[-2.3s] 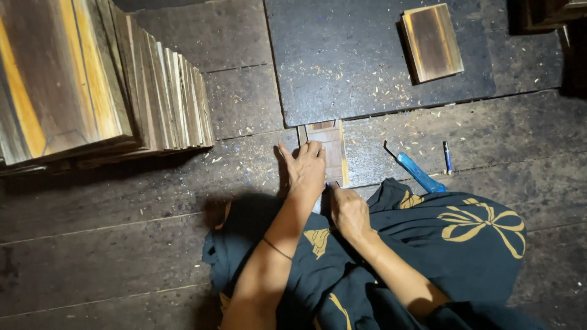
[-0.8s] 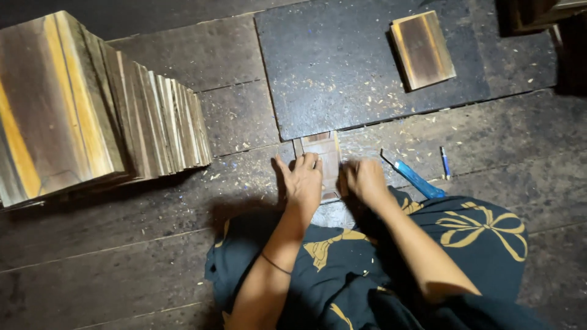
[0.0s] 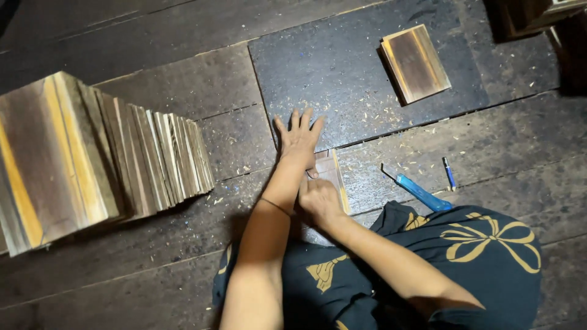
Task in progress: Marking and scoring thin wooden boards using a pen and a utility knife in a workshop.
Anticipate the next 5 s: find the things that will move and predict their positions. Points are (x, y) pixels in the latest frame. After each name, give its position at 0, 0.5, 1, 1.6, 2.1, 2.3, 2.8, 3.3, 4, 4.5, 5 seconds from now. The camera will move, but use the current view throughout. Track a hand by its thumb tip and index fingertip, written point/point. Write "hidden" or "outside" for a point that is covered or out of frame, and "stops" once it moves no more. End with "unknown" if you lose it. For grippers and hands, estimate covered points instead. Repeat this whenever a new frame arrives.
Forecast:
brown wooden board with yellow streaks and dark blotch: (325, 183) (325, 183) (325, 183) (320, 183) (320, 182) (324, 184) (248, 163) (35, 162) (18, 168) stops
blue pen: hidden hidden (326, 224) hidden hidden hidden hidden (81, 155) (174, 132) (457, 59) hidden
brown wooden board with orange-yellow grain: (416, 63) (416, 63) (416, 63) (416, 63) (416, 63) (416, 63) (416, 63) (416, 63) (416, 63) (409, 58) (432, 97)
left hand: (314, 177)/(320, 122) (307, 168)/(321, 112) (314, 175)/(312, 119) (315, 210)/(291, 188) (312, 200)/(295, 186) (306, 191)/(295, 180) (290, 184)/(287, 172) (292, 180)/(290, 173) (294, 192)/(293, 181) (306, 189)/(302, 179) (305, 189)/(299, 178)
right hand: (307, 189)/(304, 180) (294, 184)/(297, 187) (336, 241)/(327, 226) (346, 201)/(375, 172) (336, 192)/(344, 173) (333, 194)/(342, 179) (261, 196)/(261, 150) (87, 231)/(62, 169) (159, 203)/(159, 148) (390, 94)/(446, 55) (463, 120)/(433, 112)

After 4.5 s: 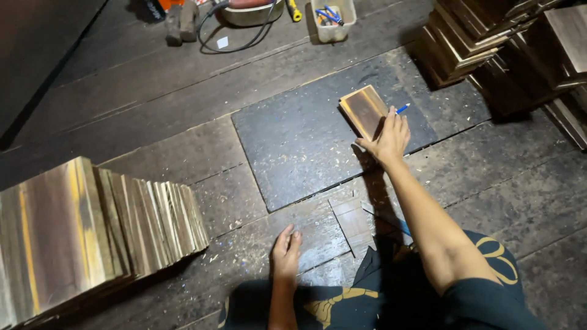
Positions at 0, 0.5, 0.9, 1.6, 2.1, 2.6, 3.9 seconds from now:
blue pen: (402, 110) hidden hidden (418, 233) (405, 255) hidden (334, 284)
brown wooden board with orange-yellow grain: (366, 113) (388, 141) (424, 194) (378, 232) (350, 253) (373, 278) (329, 261)
left hand: (297, 234)/(293, 226) (296, 234)/(290, 225) (305, 240)/(294, 231) (344, 265)/(336, 236) (332, 261)/(325, 237) (363, 305)/(381, 296) (316, 252)/(308, 241)
right hand: (356, 143)/(393, 108) (414, 156)/(391, 153) (476, 231)/(418, 204) (383, 283)/(406, 230) (386, 278)/(399, 249) (415, 260)/(396, 252) (341, 301)/(332, 292)

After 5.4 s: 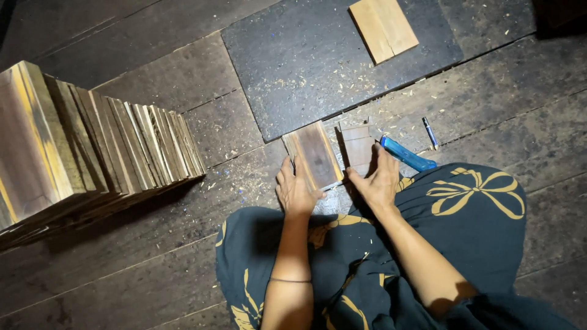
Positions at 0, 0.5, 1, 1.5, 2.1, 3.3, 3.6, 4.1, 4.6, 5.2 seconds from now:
thin notched tracing template: (359, 148) (326, 158) (312, 158) hidden hidden (266, 169) (280, 167) (305, 164) stops
blue pen: (378, 144) (351, 150) (342, 150) (277, 191) (280, 199) (340, 163) (336, 160) (326, 164) (325, 160) (325, 156)
brown wooden board with orange-yellow grain: (313, 159) (308, 156) (310, 157) (291, 160) (292, 161) (306, 163) (307, 160) (302, 159) stops
left hand: (325, 195)/(296, 156) (305, 177)/(291, 155) (305, 169)/(288, 152) (257, 155)/(285, 146) (256, 159)/(295, 143) (260, 174)/(238, 164) (273, 171)/(252, 157) (293, 172)/(282, 158) (302, 174)/(290, 158) (303, 177)/(290, 157)
right hand: (350, 173)/(376, 145) (327, 184)/(345, 153) (328, 169)/(339, 149) (277, 209)/(272, 200) (282, 213)/(276, 205) (323, 191)/(337, 166) (320, 187)/(334, 163) (319, 190)/(322, 170) (321, 180)/(319, 168) (317, 180)/(319, 164)

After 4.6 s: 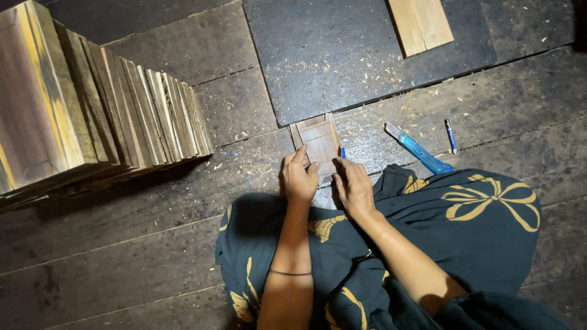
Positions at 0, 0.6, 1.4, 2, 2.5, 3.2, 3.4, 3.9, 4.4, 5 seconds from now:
blue pen: (343, 153) (345, 149) (357, 153) (336, 124) (345, 181) (345, 180) (345, 180) (346, 181) hidden hidden
left hand: (315, 164)/(305, 146) (317, 168)/(305, 146) (331, 179)/(314, 146) stops
right hand: (337, 173)/(336, 161) (332, 173)/(337, 156) (362, 161)/(359, 150) (337, 129)/(335, 127) (352, 176)/(349, 178) (353, 182)/(353, 187) (348, 161)/(348, 162) (352, 184)/(351, 187) (348, 154)/(347, 155) (345, 142)/(346, 145)

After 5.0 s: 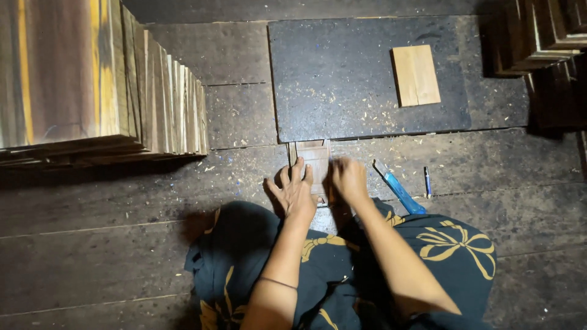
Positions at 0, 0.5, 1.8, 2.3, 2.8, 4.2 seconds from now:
blue pen: hidden (321, 208) hidden hidden hidden (307, 144)
left hand: (316, 197)/(308, 169) (299, 165)/(306, 170) (302, 154)/(310, 92) (306, 156)/(310, 90) (304, 158)/(311, 91) (311, 198)/(305, 169)
right hand: (335, 167)/(335, 170) (326, 220)/(324, 210) (288, 174)/(290, 170) (297, 193)/(297, 186) (299, 208)/(300, 201) (314, 144)/(311, 145)

